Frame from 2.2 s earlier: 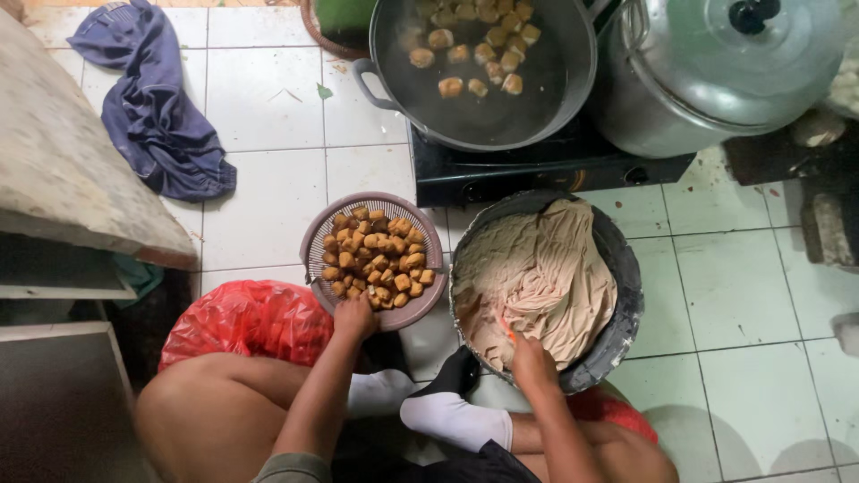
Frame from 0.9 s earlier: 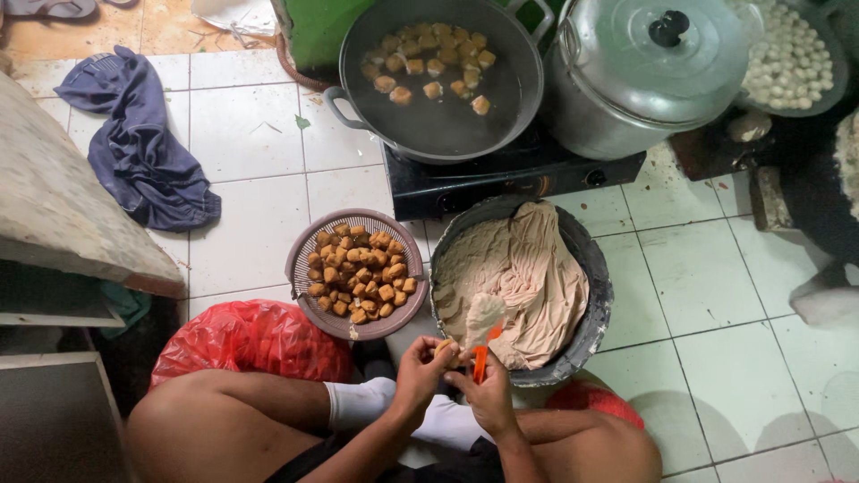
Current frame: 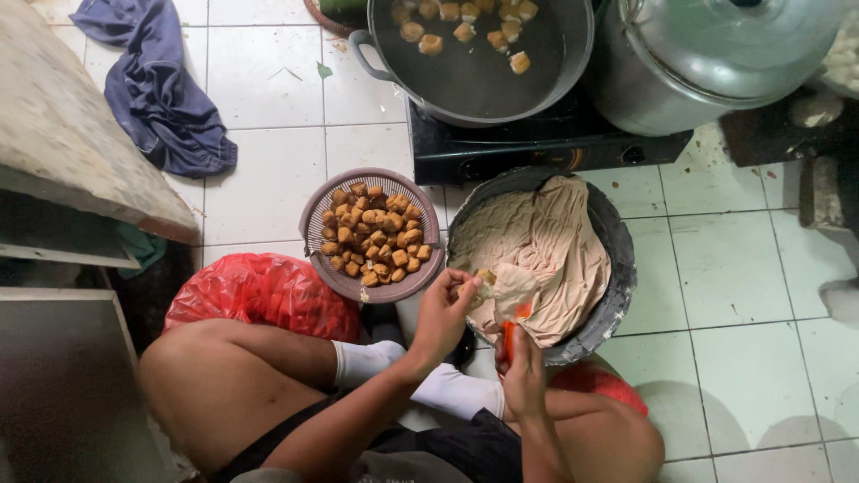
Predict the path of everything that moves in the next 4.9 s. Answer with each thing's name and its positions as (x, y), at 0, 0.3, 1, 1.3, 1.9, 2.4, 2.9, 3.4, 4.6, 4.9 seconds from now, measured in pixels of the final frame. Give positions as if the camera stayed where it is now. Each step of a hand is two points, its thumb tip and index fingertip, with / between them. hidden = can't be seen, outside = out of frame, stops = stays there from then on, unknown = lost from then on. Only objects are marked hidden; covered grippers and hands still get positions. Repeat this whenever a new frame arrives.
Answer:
orange plastic spatula: (513, 319) (511, 302) (514, 310) (507, 322) (501, 319) (518, 307) (461, 300) (510, 319) (514, 317) (513, 310)
fried tofu cube: (485, 276) (495, 283) (474, 272) (486, 287) (448, 126) hidden hidden hidden hidden hidden
left hand: (477, 281)/(474, 281) (498, 308)/(486, 257) (482, 289)/(480, 264) (480, 302)/(487, 278) (440, 138)/(451, 135) (395, 262)/(395, 249) (368, 255)/(368, 246) (389, 281)/(381, 260) (468, 318)/(472, 314) (470, 321)/(477, 321)
right hand: (521, 328)/(491, 333) (518, 318)/(511, 315) (527, 332)/(535, 323) (523, 347)/(525, 334) (511, 353)/(499, 347) (513, 327)/(511, 319) (471, 312)/(464, 301) (512, 332)/(500, 326) (488, 330)/(485, 330) (492, 323)/(487, 325)

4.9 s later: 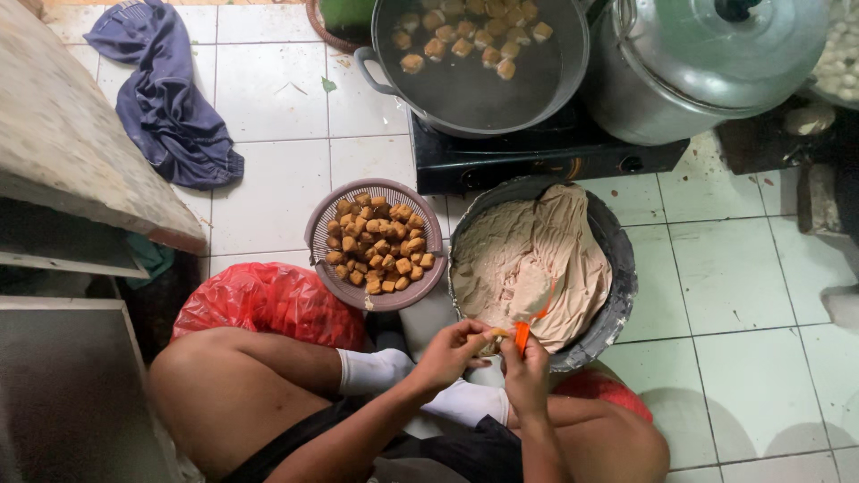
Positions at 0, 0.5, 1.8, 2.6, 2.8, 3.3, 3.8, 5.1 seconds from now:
orange plastic spatula: (526, 323) (506, 331) (550, 321) (559, 334) (528, 330) (477, 315) (537, 354) (540, 322)
fried tofu cube: (494, 337) (489, 305) (536, 285) (477, 61) hidden hidden hidden hidden
left hand: (483, 335)/(491, 335) (488, 321)/(490, 306) (521, 298)/(530, 279) (486, 141)/(476, 121) (456, 257)/(456, 228) (391, 287)/(387, 272) (407, 276)/(404, 262) (492, 337)/(499, 337)
right hand: (506, 336)/(501, 338) (512, 344)/(491, 346) (560, 347)/(561, 343) (565, 342)/(544, 342) (537, 340)/(519, 343) (488, 328)/(482, 316) (537, 374)/(533, 364) (516, 338)/(517, 337)

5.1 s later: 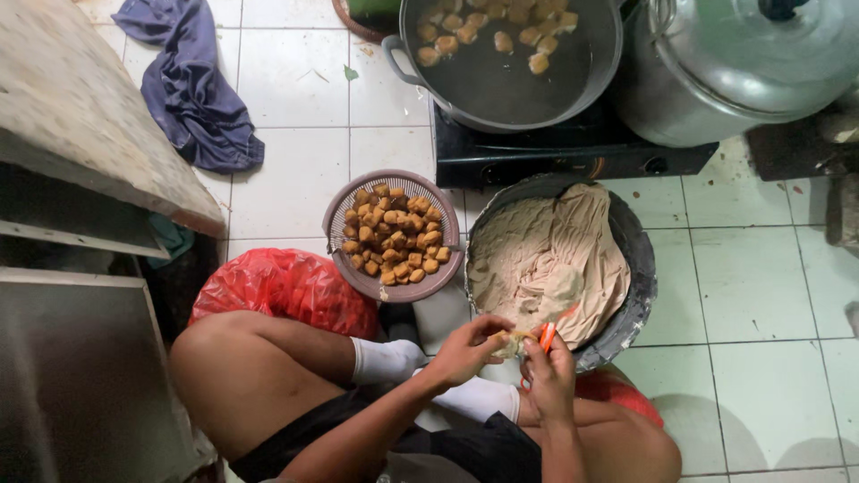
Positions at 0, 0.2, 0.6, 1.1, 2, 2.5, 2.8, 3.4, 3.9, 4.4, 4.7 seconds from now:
orange plastic spatula: (553, 323) (548, 318) (526, 327) (538, 327) (541, 340) (530, 326) (515, 309) (516, 283) (531, 306) (549, 335) (551, 339)
fried tofu cube: (513, 341) (502, 314) (506, 295) (509, 308) (462, 269) hidden hidden hidden hidden hidden hidden
left hand: (504, 336)/(510, 337) (495, 309)/(502, 314) (497, 305)/(504, 298) (511, 319)/(510, 299) (471, 258)/(473, 261) (444, 203)/(444, 193) (401, 267)/(397, 258) (577, 201)/(564, 191) unknown
right hand: (528, 339)/(529, 338) (529, 333)/(522, 335) (531, 342)/(516, 337) (544, 354)/(556, 345) (543, 358)/(524, 355) (536, 343)/(518, 345) (523, 327)/(520, 315) (516, 295)/(515, 283) (543, 284)/(539, 272) (546, 344)/(538, 341) (550, 352)/(542, 347)

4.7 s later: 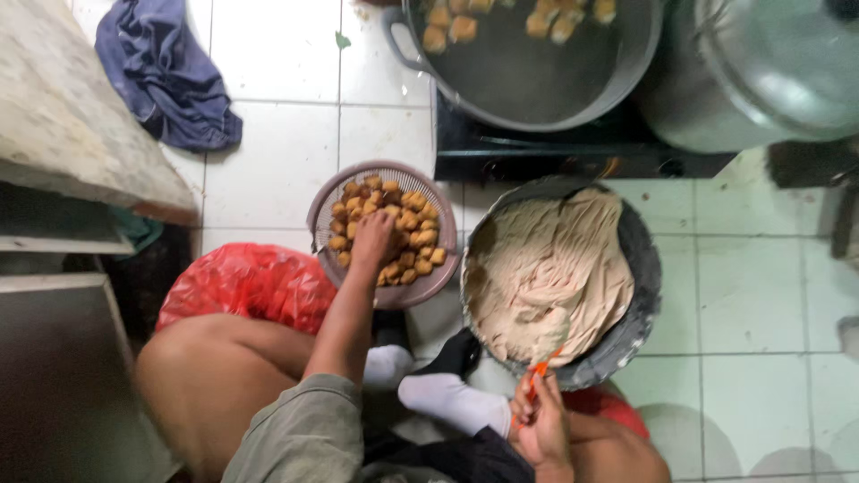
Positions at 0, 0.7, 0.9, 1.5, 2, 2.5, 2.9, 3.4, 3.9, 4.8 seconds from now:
orange plastic spatula: (544, 362) (556, 371) (545, 353) (552, 367) (542, 352) (530, 367) (554, 356) (561, 359) (542, 370) (538, 334)
fried tofu cube: hidden (450, 272) (499, 349) (511, 365) (510, 363) (508, 346) (525, 349) (513, 344) (525, 358) hidden
left hand: (394, 226)/(397, 207) (446, 274)/(444, 271) (485, 341)/(490, 350) (513, 377)/(506, 359) (496, 356)/(499, 360) (505, 342)/(503, 314) (515, 372)/(496, 293) (512, 364)/(513, 290) (521, 364)/(529, 313) (418, 215)/(395, 189)
right hand: (542, 376)/(534, 370) (529, 378)/(528, 364) (510, 365)/(512, 356) (513, 377)/(519, 365) (519, 364)/(517, 359) (535, 381)/(516, 370) (558, 383)/(565, 369) (570, 390)/(582, 381) (547, 392)/(537, 385) (543, 349)/(526, 344)

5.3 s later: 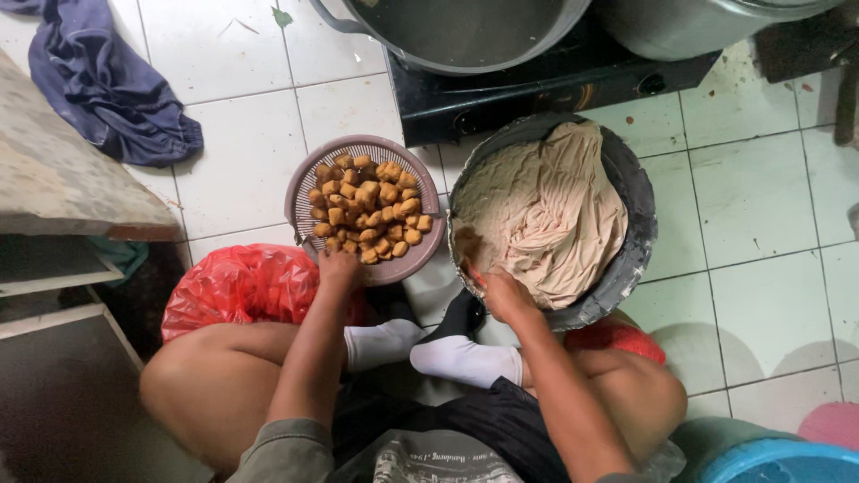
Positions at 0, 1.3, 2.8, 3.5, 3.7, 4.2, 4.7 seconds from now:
orange plastic spatula: (471, 266) (545, 284) (523, 292) (534, 311) (523, 302) (532, 282) (510, 270)
fried tofu cube: hidden (507, 298) (495, 284) (488, 287) (486, 282) hidden hidden
left hand: (359, 259)/(356, 257) (502, 296)/(496, 289) (490, 305)/(489, 259) (486, 293)/(493, 270) (484, 288)/(490, 266) (433, 184)/(433, 173) (355, 189)/(351, 177)
right hand: (490, 288)/(481, 278) (503, 306)/(517, 296) (530, 318)/(537, 305) (550, 334)/(557, 322) (540, 331)/(546, 316) (541, 314)/(529, 308) (520, 290)/(516, 281)

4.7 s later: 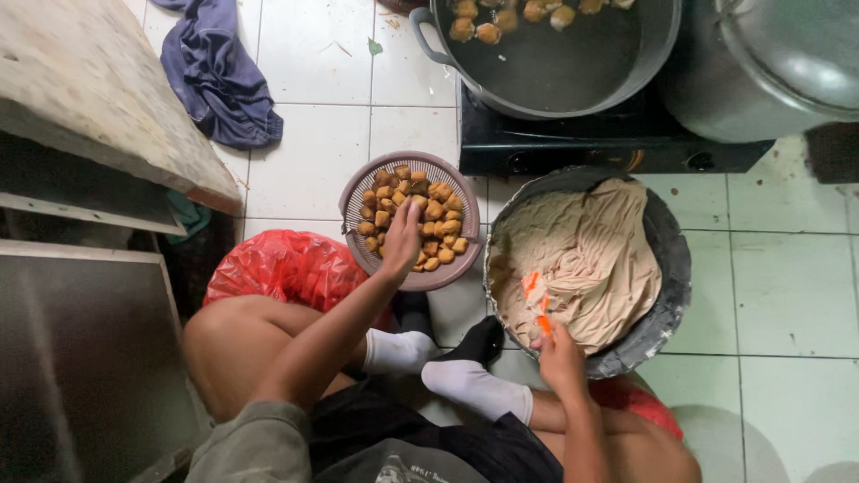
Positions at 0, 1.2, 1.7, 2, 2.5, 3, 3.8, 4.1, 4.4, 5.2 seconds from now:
orange plastic spatula: (540, 311) (565, 331) (573, 324) (578, 330) (559, 331) (565, 328) (565, 330) (592, 334) (610, 334) (569, 341)
fried tofu cube: hidden hidden (535, 349) (546, 346) (529, 348) (515, 308) (528, 316) (541, 305) (563, 288) (488, 272)
left hand: (412, 202)/(409, 193) (449, 264)/(443, 266) (524, 345)/(530, 341) (536, 344)/(539, 335) (524, 348)/(532, 343) (514, 307)/(517, 312) (520, 335)/(527, 302) (543, 320)/(540, 297) (549, 295)/(557, 278) (496, 272)/(499, 273)
right hand: (546, 332)/(543, 323) (549, 345)/(547, 345) (544, 345)/(542, 340) (535, 359)/(544, 345) (527, 356)/(536, 346) (546, 344)/(537, 347) (573, 355)/(580, 347) (605, 358)/(619, 351) (619, 362)/(624, 356) (576, 357)/(552, 352)

